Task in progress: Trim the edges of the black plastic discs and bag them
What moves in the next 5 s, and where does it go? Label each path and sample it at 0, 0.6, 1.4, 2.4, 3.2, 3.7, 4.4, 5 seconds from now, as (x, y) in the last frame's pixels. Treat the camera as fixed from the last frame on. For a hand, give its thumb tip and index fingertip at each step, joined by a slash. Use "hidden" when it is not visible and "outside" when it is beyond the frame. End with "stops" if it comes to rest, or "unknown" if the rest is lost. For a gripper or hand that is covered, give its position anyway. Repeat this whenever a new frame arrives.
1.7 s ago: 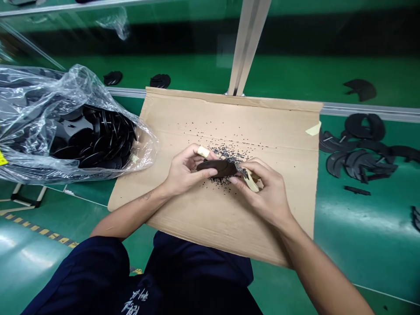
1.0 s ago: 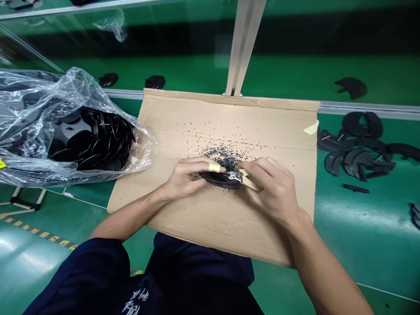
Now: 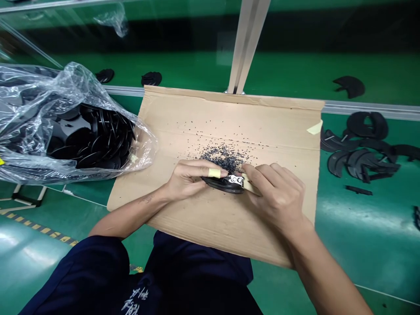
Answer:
yellow-handled cutters: (243, 182) (247, 178) (248, 169) (235, 180) (289, 161) (270, 159) (271, 164) (254, 171)
black plastic disc assembly: (222, 184) (220, 178) (199, 64) (187, 80) stops
black crescent plastic piece: (350, 86) (350, 86) (350, 86) (350, 86) (290, 151) (231, 174) (240, 185) (224, 185)
black plastic disc: hidden hidden hidden hidden hidden hidden (226, 149) (210, 163)
left hand: (219, 180)/(230, 173) (220, 181)/(228, 171) (195, 68)/(200, 66) (312, 106)/(302, 107) (257, 136)/(252, 139) (134, 122)/(128, 124) (218, 147)/(213, 147) (213, 158)/(215, 146)
right hand: (247, 170)/(243, 168) (250, 172)/(242, 171) (252, 168)/(247, 163) (244, 179)/(241, 177) (265, 156)/(278, 144) (247, 157)/(253, 159) (249, 162)/(254, 167) (237, 170)/(241, 172)

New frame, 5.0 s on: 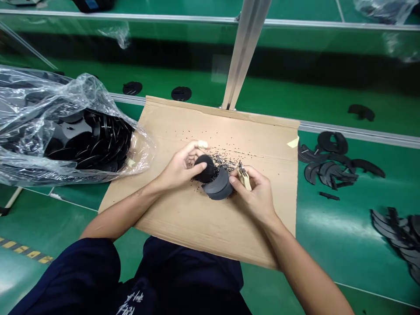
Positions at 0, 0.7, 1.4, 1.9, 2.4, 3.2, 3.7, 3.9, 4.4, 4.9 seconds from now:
yellow-handled cutters: (243, 176) (247, 176) (243, 180) (239, 186) (237, 191) (237, 182) (233, 186) (233, 187) (238, 181) (243, 194)
black crescent plastic piece: (219, 186) (220, 179) (221, 180) (216, 179) (216, 182) (209, 177) (211, 183) (212, 183) (207, 176) (219, 179)
black plastic disc: (205, 168) (215, 171) (217, 174) (212, 177) (213, 181) (206, 177) (208, 183) (209, 183) (205, 175) (216, 177)
left hand: (208, 164)/(210, 153) (216, 169)/(213, 159) (215, 171)/(219, 156) (217, 181)/(224, 171) (219, 187)/(225, 175) (216, 183)/(219, 173) (216, 190)/(220, 179) (217, 192)/(221, 180) (216, 181)/(217, 171) (209, 173)/(217, 172)
right hand: (229, 175)/(233, 177) (228, 174)/(234, 171) (227, 175)/(230, 175) (229, 181)/(226, 178) (227, 183)/(225, 183) (232, 178)/(227, 173) (232, 179)/(229, 177) (233, 180)/(227, 180) (230, 179)/(227, 173) (230, 186)/(227, 181)

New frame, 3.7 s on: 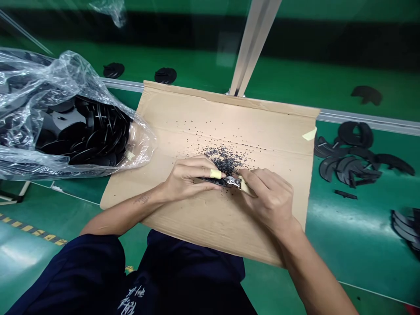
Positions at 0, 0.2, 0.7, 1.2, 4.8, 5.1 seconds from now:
yellow-handled cutters: (240, 184) (241, 184) (246, 179) (252, 194) hidden (245, 177)
black crescent plastic piece: (217, 181) (218, 183) (212, 173) (226, 177) (159, 59) (159, 59)
black plastic disc: (213, 180) (215, 182) (210, 172) (223, 175) (158, 58) (158, 58)
black crescent plastic piece: (366, 94) (366, 94) (366, 94) (366, 94) hidden (223, 191)
black plastic disc: hidden hidden hidden hidden (77, 91) (211, 167)
left hand: (222, 189)/(226, 176) (223, 190)/(227, 178) (222, 179)/(223, 167) (214, 169)/(223, 167) (58, 83)/(69, 99) (206, 157)/(204, 156)
right hand: (240, 176)/(236, 173) (241, 177)/(234, 177) (238, 175)/(235, 169) (238, 185)/(234, 179) unknown

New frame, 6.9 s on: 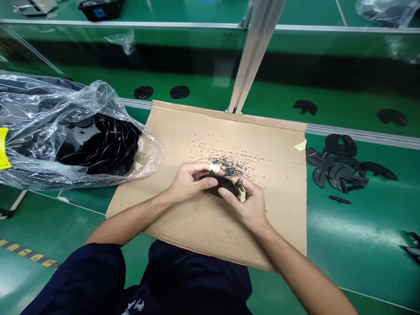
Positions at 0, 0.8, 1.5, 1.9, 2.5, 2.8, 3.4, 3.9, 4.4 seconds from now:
yellow-handled cutters: (241, 190) (238, 194) (247, 188) (238, 187) (235, 188) (234, 190) (237, 189) (248, 183) (239, 189)
black crescent plastic piece: (222, 186) (219, 184) (221, 183) (212, 179) (214, 186) (213, 188) (218, 183) (222, 186) (224, 190)
black plastic disc: (218, 184) (215, 182) (217, 182) (209, 178) (211, 185) (211, 187) (215, 181) (218, 183) (220, 187)
left hand: (220, 181)/(223, 173) (220, 189)/(227, 175) (209, 185)/(228, 174) (218, 184)/(222, 174) (220, 193)/(224, 183) (220, 193)/(224, 185) (215, 181)/(222, 174) (215, 181)/(221, 176) (221, 189)/(221, 180)
right hand: (219, 185)/(224, 186) (228, 186)/(222, 184) (225, 184)/(228, 183) (230, 184)/(225, 177) (233, 181)/(229, 176) (235, 182)/(230, 178) (236, 183)/(229, 181) (245, 179)/(238, 175) (244, 180)/(234, 176)

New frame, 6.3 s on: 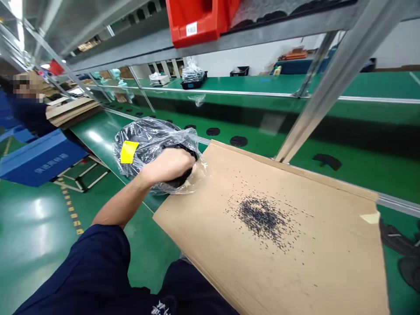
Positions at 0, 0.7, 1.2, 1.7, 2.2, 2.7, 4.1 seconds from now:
yellow-handled cutters: hidden (285, 240) (281, 238) (277, 236) (277, 235) (279, 237) (285, 245)
black plastic disc: hidden (234, 201) (263, 226) (255, 219) (257, 221) (259, 226) (258, 225)
left hand: (193, 167)/(186, 171) (234, 189)/(233, 186) (268, 217)/(270, 216) (261, 206)/(255, 210) (260, 212)/(257, 210) (265, 219)/(265, 215) (264, 230)/(269, 221)

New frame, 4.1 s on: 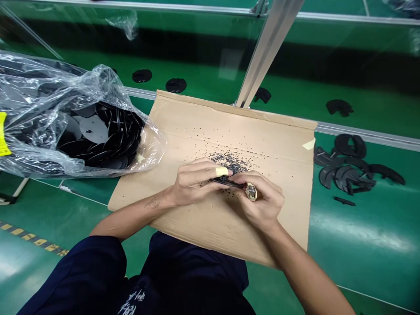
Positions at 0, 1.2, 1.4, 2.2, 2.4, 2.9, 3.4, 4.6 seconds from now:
yellow-handled cutters: (251, 192) (254, 191) (252, 177) (252, 181) (251, 181) (246, 181) (247, 176) (250, 184)
black crescent plastic piece: (228, 182) (224, 186) (222, 177) (224, 171) (225, 172) (225, 176) (225, 172) (231, 183)
black plastic disc: (224, 180) (220, 185) (220, 171) (220, 169) (222, 171) (222, 174) (222, 171) (228, 181)
left hand: (230, 184)/(235, 173) (225, 185)/(233, 180) (229, 174)/(228, 161) (225, 172)/(231, 164) (226, 175)/(232, 167) (227, 178)/(232, 171) (226, 175)/(232, 166) (223, 177)/(236, 171)
right hand: (232, 182)/(231, 183) (230, 182)/(231, 183) (233, 176)/(238, 168) (241, 183)/(242, 161) (240, 184)/(240, 164) (243, 182)/(240, 169) (240, 179)/(242, 164) (245, 181)/(245, 167)

